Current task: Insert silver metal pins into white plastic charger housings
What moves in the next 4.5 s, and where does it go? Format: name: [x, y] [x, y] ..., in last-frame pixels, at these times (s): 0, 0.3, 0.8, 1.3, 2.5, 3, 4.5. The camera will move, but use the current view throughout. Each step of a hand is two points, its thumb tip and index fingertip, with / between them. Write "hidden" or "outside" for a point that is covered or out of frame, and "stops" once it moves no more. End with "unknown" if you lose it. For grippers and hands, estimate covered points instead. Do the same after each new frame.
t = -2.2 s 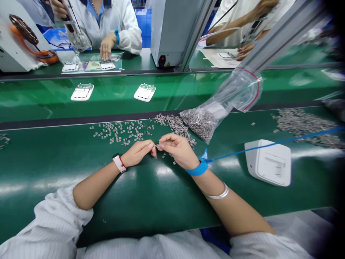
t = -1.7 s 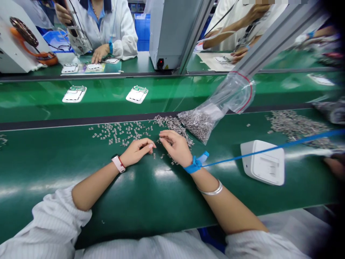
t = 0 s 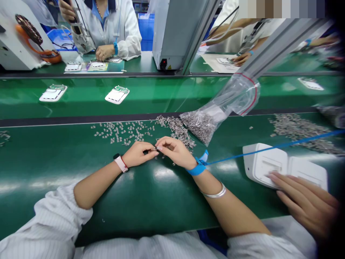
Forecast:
white plastic charger housing: [265, 165] [265, 165] [265, 165] [265, 165] [265, 165] [265, 165] [167, 202]
left hand: [158, 152]/[154, 157] [156, 150]/[157, 154] [157, 154]/[152, 158] [157, 155]/[151, 159] [156, 151]/[150, 154] [152, 143]/[153, 155] [164, 224]/[168, 216]
right hand: [157, 148]/[159, 151] [159, 145]/[158, 148] [155, 150]/[156, 153] [155, 151]/[158, 153] [156, 150]/[157, 151] [162, 148]/[155, 151] [186, 209]/[180, 197]

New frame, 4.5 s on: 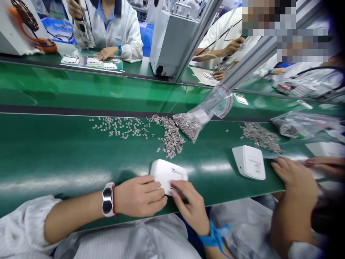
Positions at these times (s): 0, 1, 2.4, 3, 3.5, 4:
white plastic charger housing: [169, 175] [129, 165] [132, 165] [132, 165] [85, 166] [1, 156]
white plastic charger housing: [250, 162] [250, 162] [250, 162] [250, 162] [250, 162] [225, 164]
left hand: [161, 201]/[164, 195] [134, 161]/[134, 161] [143, 183]/[139, 165] [143, 188]/[141, 173] [91, 180]/[95, 174] [67, 156]/[71, 149]
right hand: [178, 191]/[174, 182] [139, 161]/[134, 162] [141, 163]/[137, 162] [140, 160]/[136, 155] [188, 151]/[193, 141] [211, 168]/[223, 162]

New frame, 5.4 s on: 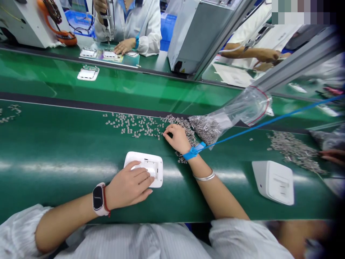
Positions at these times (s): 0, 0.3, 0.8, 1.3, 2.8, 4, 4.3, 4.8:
white plastic charger housing: [144, 169] [143, 169] [143, 169] [144, 169] [19, 156] hidden hidden hidden
white plastic charger housing: [274, 182] [274, 182] [274, 182] [274, 182] [253, 183] [146, 170] stops
small silver metal pin: [163, 135] [154, 152] [148, 160] [147, 160] hidden hidden hidden hidden
small silver metal pin: hidden hidden hidden hidden hidden [158, 140] [148, 161] [146, 165]
left hand: [152, 189]/[154, 180] [152, 187]/[155, 179] [152, 187]/[154, 179] [152, 190]/[148, 171] unknown
right hand: [164, 133]/[165, 135] [158, 150]/[156, 152] [151, 160]/[150, 163] [151, 164]/[148, 164] [250, 188]/[249, 190] [159, 141]/[157, 143] [150, 159]/[150, 160] [151, 165]/[149, 167]

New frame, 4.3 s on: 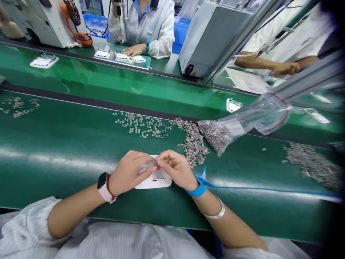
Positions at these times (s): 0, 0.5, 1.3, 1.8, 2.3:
left hand: [154, 168]/[155, 163] [151, 169]/[153, 167] [161, 193]/[157, 175] stops

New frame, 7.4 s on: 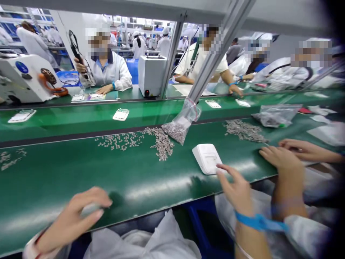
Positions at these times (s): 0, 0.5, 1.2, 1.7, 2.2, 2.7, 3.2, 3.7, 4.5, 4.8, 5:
white plastic charger housing: [208, 158] [183, 181] [131, 167] stops
small silver metal pin: hidden hidden hidden hidden [145, 140] [133, 158] stops
left hand: [111, 199]/[114, 198] [152, 206]/[157, 195] [143, 176]/[139, 172] [142, 177]/[138, 174] [142, 177]/[139, 174] [133, 161]/[134, 159] [133, 161]/[135, 161] [131, 163]/[133, 162] [139, 175]/[140, 171] [136, 173]/[133, 167] [137, 174]/[135, 167]
right hand: [213, 166]/[212, 161] [189, 188]/[184, 186] [143, 136]/[144, 137] [146, 140]/[146, 141] [145, 140]/[145, 141] [136, 159]/[131, 160] [137, 160]/[131, 162] [136, 160]/[135, 162] stops

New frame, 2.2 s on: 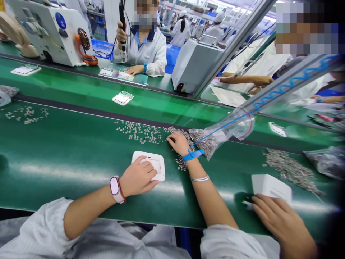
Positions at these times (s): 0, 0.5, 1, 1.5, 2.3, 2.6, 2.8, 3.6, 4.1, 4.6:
white plastic charger housing: [149, 165] [151, 169] [151, 167] [151, 166] [151, 165] [152, 165] [152, 166] [151, 165] [151, 167] [70, 147]
white plastic charger housing: [272, 189] [272, 189] [272, 189] [272, 189] [272, 189] [272, 189] [272, 189] [272, 189] [272, 189] [249, 183]
small silver metal pin: [167, 139] [154, 158] [154, 161] [154, 159] [151, 158] [153, 159] [153, 159] hidden hidden hidden
left hand: [158, 182]/[154, 176] [155, 162]/[155, 159] [154, 162]/[155, 161] [152, 163]/[153, 161] [156, 179]/[158, 174] [154, 176]/[151, 167] [154, 178]/[153, 167] [155, 181]/[153, 171] [155, 181]/[154, 176] [83, 154]/[84, 149]
right hand: [168, 138]/[167, 140] [159, 161]/[152, 160] [159, 163]/[152, 162] [158, 161]/[155, 163] [155, 161]/[152, 161] [156, 160]/[154, 161] [156, 160]/[154, 162] [156, 159]/[154, 154] [154, 159]/[152, 153] [244, 192]/[246, 185]

